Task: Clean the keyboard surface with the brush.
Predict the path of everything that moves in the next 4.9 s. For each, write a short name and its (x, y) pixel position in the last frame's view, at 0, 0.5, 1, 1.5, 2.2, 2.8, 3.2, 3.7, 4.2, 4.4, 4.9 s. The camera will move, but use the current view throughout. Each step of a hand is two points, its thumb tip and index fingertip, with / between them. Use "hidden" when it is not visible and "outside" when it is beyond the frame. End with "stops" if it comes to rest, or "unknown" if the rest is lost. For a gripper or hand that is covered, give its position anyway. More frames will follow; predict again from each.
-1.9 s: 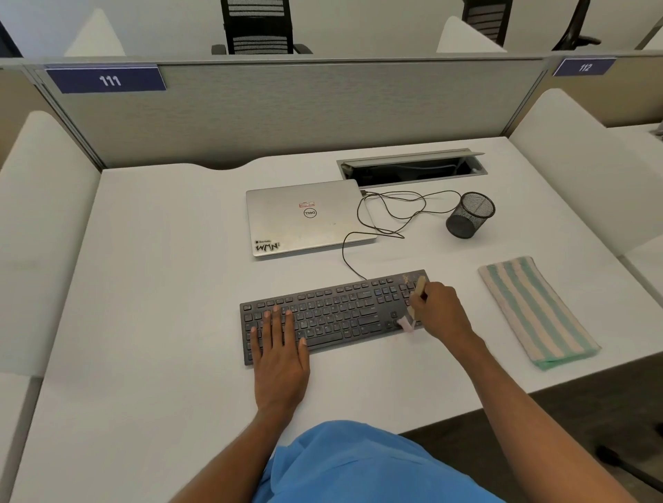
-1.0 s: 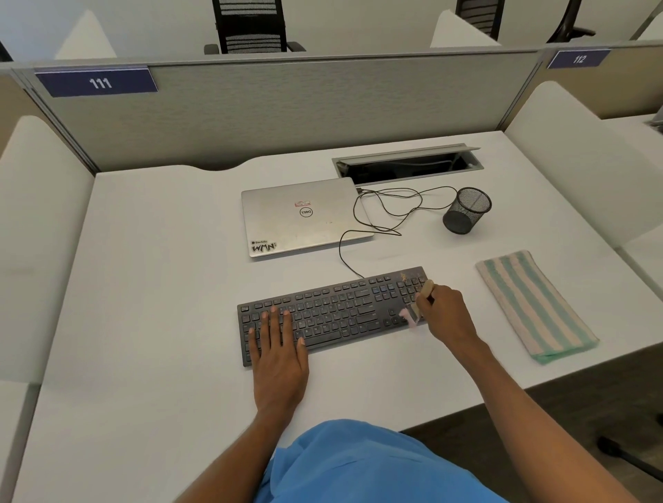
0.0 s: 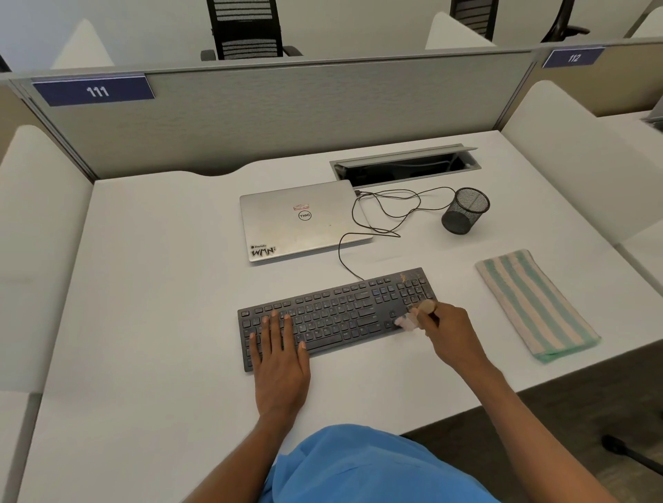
small wooden-handled brush: (415, 314) (425, 317) (405, 303) (405, 295) (412, 289) (424, 307) (430, 274) (407, 297) (403, 293) (399, 302) (408, 280)
right hand: (419, 312)/(414, 320) (424, 318)/(418, 316) (413, 296)/(409, 301) (411, 289)/(406, 299) (416, 280)/(419, 300) (426, 294)/(427, 312) (429, 266)/(429, 277) (407, 286)/(416, 302) (404, 284)/(408, 304) (400, 294)/(406, 313) (411, 274)/(412, 291)

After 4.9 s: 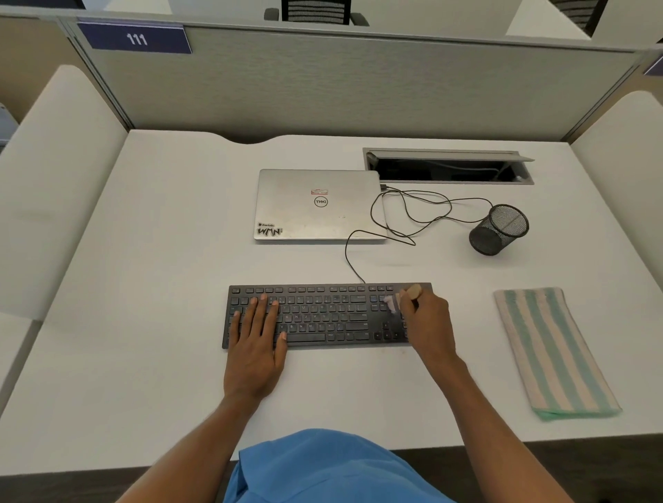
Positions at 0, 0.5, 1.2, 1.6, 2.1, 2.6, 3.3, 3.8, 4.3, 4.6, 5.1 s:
small wooden-handled brush: (404, 298) (410, 297) (386, 306) (435, 275) (409, 272) (421, 269) (433, 270) (419, 272) (435, 279) (437, 273) (441, 277)
right hand: (410, 292)/(405, 312) (416, 290)/(409, 308) (394, 303)/(387, 314) (445, 268)/(435, 276) (416, 263)/(416, 275) (425, 261)/(423, 272) (438, 264)/(437, 273) (426, 265)/(421, 271) (443, 275)/(436, 285) (446, 267)/(438, 276) (451, 272)/(442, 281)

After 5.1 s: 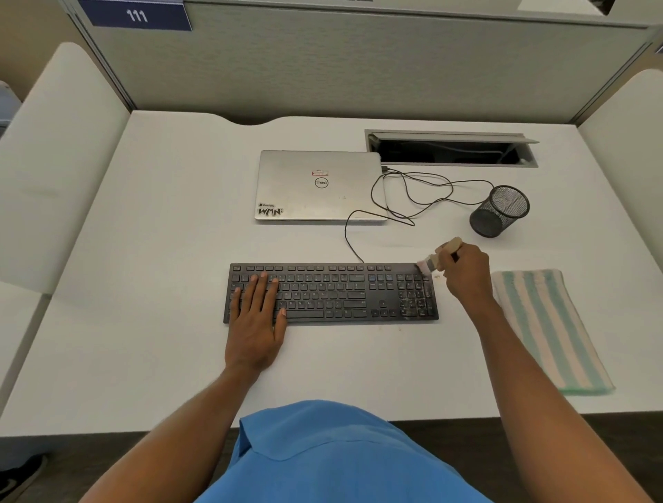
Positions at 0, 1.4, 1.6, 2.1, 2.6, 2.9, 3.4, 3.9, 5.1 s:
small wooden-handled brush: (438, 256) (437, 265) (435, 260) (429, 256) (418, 252) (419, 265) (414, 263) (415, 268) (428, 258)
right hand: (449, 251)/(440, 261) (443, 260)/(438, 274) (441, 252)/(435, 265) (436, 249)/(432, 261) (422, 245)/(422, 260) (422, 252)/(425, 268) (421, 244)/(421, 267) (425, 268)/(416, 274) (439, 259)/(433, 261)

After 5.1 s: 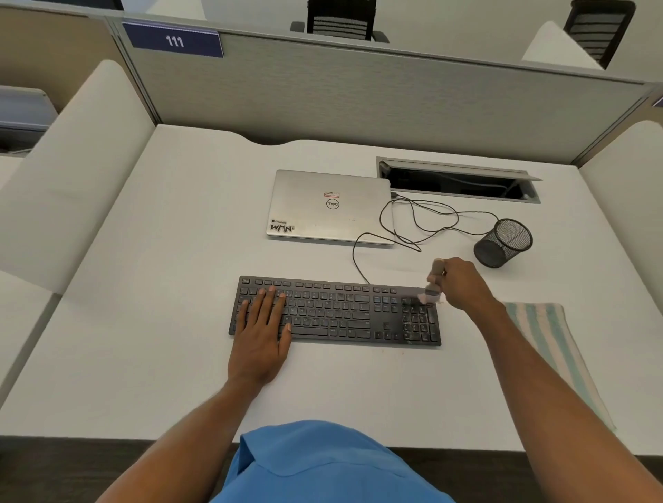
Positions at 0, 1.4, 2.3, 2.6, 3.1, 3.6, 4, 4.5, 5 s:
small wooden-handled brush: (434, 283) (412, 291) (420, 302) (422, 290) (421, 290) (427, 287) (431, 287) (436, 295) (440, 306)
right hand: (444, 285)/(438, 286) (422, 289)/(417, 296) (429, 303)/(423, 308) (432, 270)/(426, 297) (430, 274)/(427, 297) (434, 277)/(429, 295) (439, 277)/(434, 297) (445, 285)/(440, 304) (450, 290)/(446, 314)

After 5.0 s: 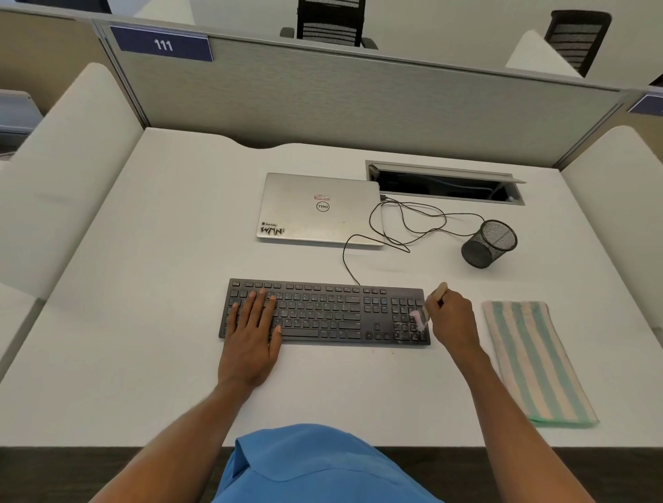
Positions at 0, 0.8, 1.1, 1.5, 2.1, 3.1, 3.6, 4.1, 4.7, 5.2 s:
small wooden-handled brush: (429, 306) (438, 300) (439, 301) (439, 303) (439, 300) (439, 303) (440, 305) (444, 296) (443, 316) (431, 308)
right hand: (439, 290)/(436, 314) (445, 291)/(438, 304) (447, 291)/(439, 307) (445, 296)/(436, 308) (446, 294)/(438, 304) (446, 295)/(439, 309) (448, 294)/(442, 308) (449, 291)/(442, 304) (450, 307)/(444, 326) (440, 300)/(432, 317)

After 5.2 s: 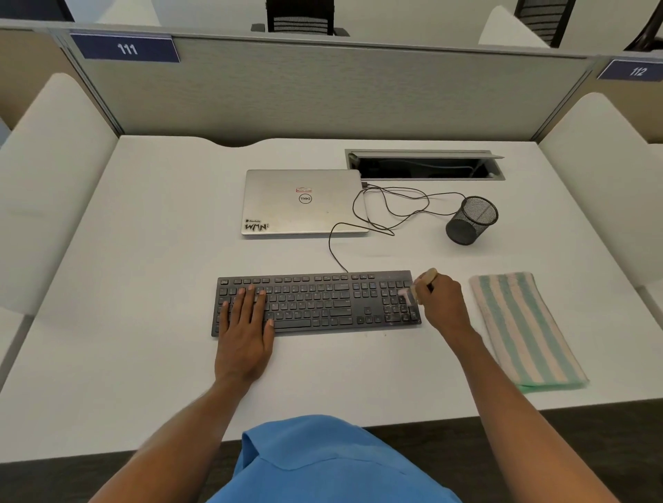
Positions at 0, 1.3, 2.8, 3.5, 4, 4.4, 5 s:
small wooden-handled brush: (417, 286) (412, 291) (404, 280) (403, 297) (397, 291) (393, 291) (420, 291)
right hand: (425, 277)/(419, 295) (420, 273)/(419, 297) (412, 273)/(406, 286) (406, 283)/(410, 302) (402, 287)/(398, 292) (393, 287)/(391, 294) (423, 288)/(419, 294)

